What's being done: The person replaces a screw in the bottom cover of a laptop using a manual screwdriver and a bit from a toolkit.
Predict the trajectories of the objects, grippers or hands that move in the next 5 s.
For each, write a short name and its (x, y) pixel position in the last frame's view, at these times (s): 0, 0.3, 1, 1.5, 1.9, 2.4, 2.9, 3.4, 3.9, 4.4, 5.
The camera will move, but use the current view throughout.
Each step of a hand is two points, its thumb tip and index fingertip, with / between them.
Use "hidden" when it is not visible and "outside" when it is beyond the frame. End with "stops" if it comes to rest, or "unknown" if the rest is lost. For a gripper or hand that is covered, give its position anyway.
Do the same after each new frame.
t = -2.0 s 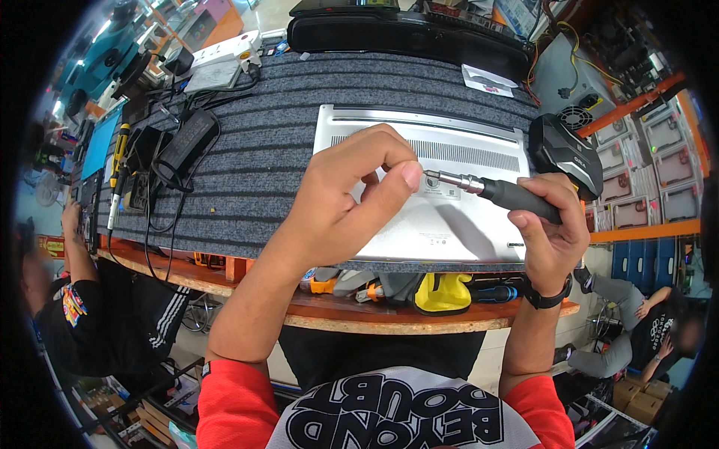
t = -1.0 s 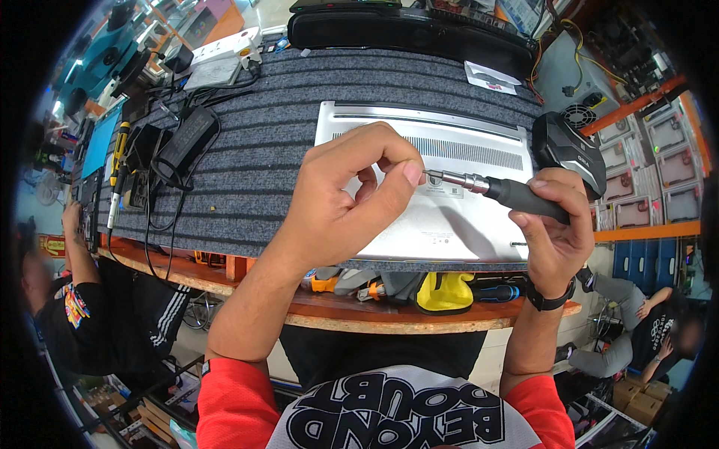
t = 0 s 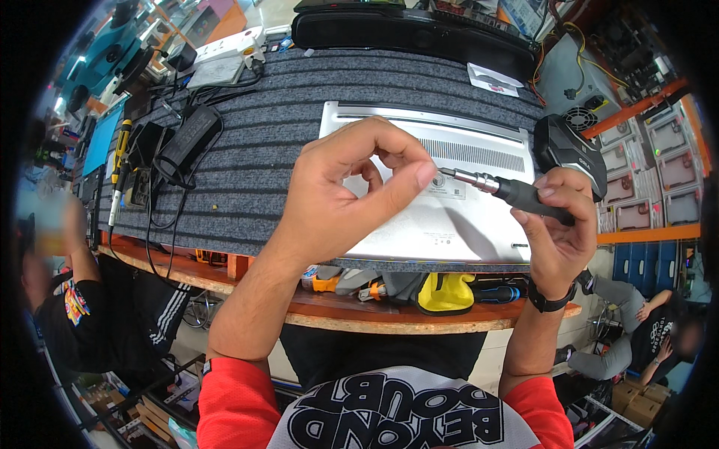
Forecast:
black-handled screwdriver: (511, 192) (536, 189) (544, 167) (558, 162) (556, 155) (532, 161) (527, 171) (519, 174) (517, 166) (517, 105) (491, 64)
left hand: (418, 173)/(417, 166) (350, 102)/(353, 105) (282, 64)/(280, 63) (278, 67)/(276, 65) (335, 49)/(328, 45) (443, 120)/(443, 115) (442, 126)/(444, 118) (439, 139)/(442, 131) (445, 137)/(446, 130) (437, 115)/(438, 106) (407, 114)/(404, 94)
right hand: (509, 215)/(539, 193) (529, 213)/(561, 191) (544, 190)/(562, 173) (555, 186)/(575, 170) (561, 183)/(574, 164) (539, 185)/(546, 159) (531, 188)/(541, 164) (525, 200)/(534, 171) (524, 191)/(535, 168) (547, 110)/(577, 95) (482, 66)/(532, 35)

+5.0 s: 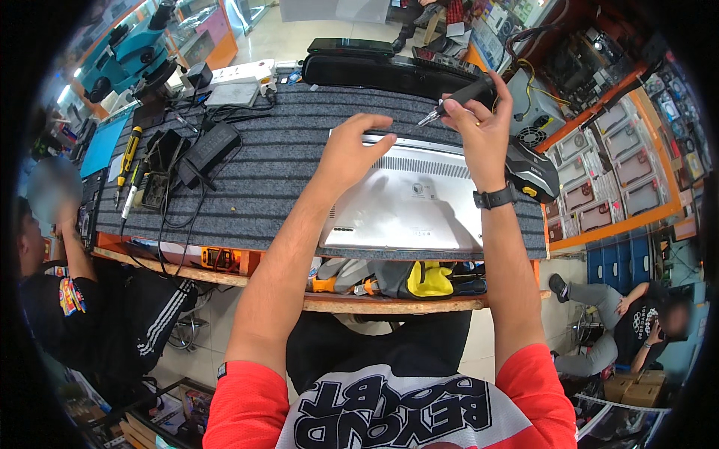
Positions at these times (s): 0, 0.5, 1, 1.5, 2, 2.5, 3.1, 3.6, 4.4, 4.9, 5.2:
black-handled screwdriver: (456, 101) (429, 101) (426, 100) (425, 100) (438, 94) (438, 94) (430, 103) (424, 105) stops
left hand: (394, 140)/(391, 125) (389, 159)/(389, 143) (389, 158)/(387, 142) (394, 151)/(389, 140) (397, 136)/(397, 132) (403, 141)/(400, 130) (393, 161)/(393, 146) (394, 161)/(394, 146) (394, 160)/(394, 145) (393, 162)/(393, 147) (399, 162)/(398, 149)
right hand: (450, 103)/(487, 76) (420, 114)/(443, 73) (418, 113)/(438, 72) (416, 115)/(443, 68) (432, 97)/(470, 64) (432, 100)/(470, 65) (421, 118)/(447, 74) (416, 118)/(439, 74) unknown

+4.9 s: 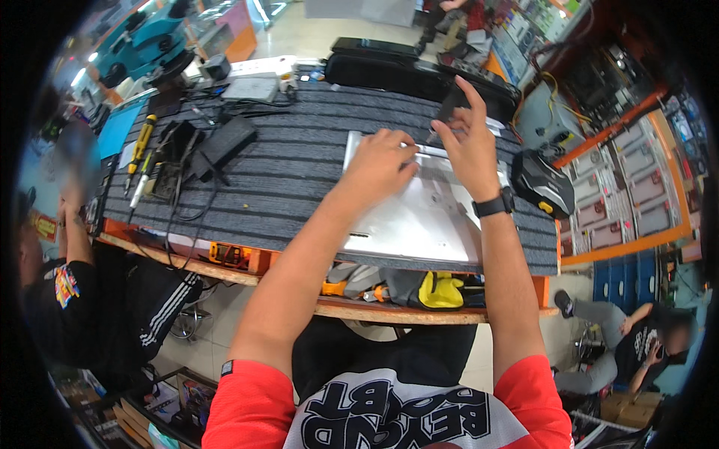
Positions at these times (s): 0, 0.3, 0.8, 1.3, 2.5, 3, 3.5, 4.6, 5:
black-handled screwdriver: (444, 113) (448, 116) (448, 114) (454, 112) (454, 114) (458, 114) (450, 115) (463, 113) (459, 114)
right hand: (437, 125)/(462, 80) (442, 127)/(466, 84) (442, 126)/(468, 83) (445, 126)/(482, 82) (445, 125)/(477, 87) (450, 125)/(488, 85) (439, 133)/(476, 86) (451, 129)/(495, 83) (446, 129)/(491, 83)

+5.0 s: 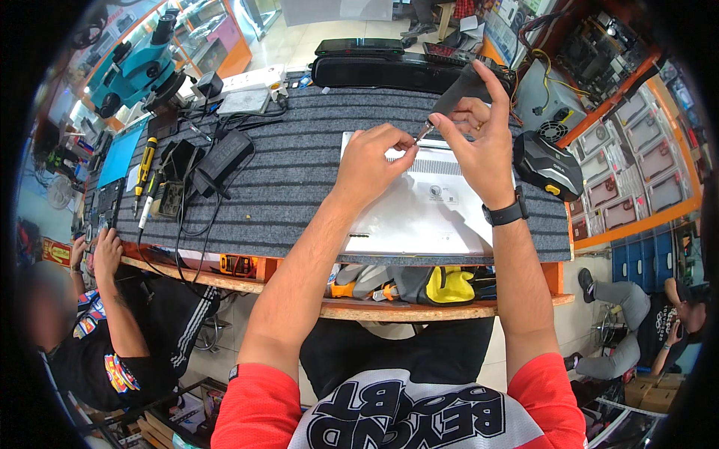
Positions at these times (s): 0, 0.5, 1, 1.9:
right hand: (435, 120)/(476, 66) (433, 122)/(472, 66) (430, 126)/(465, 69) (430, 127)/(461, 69)

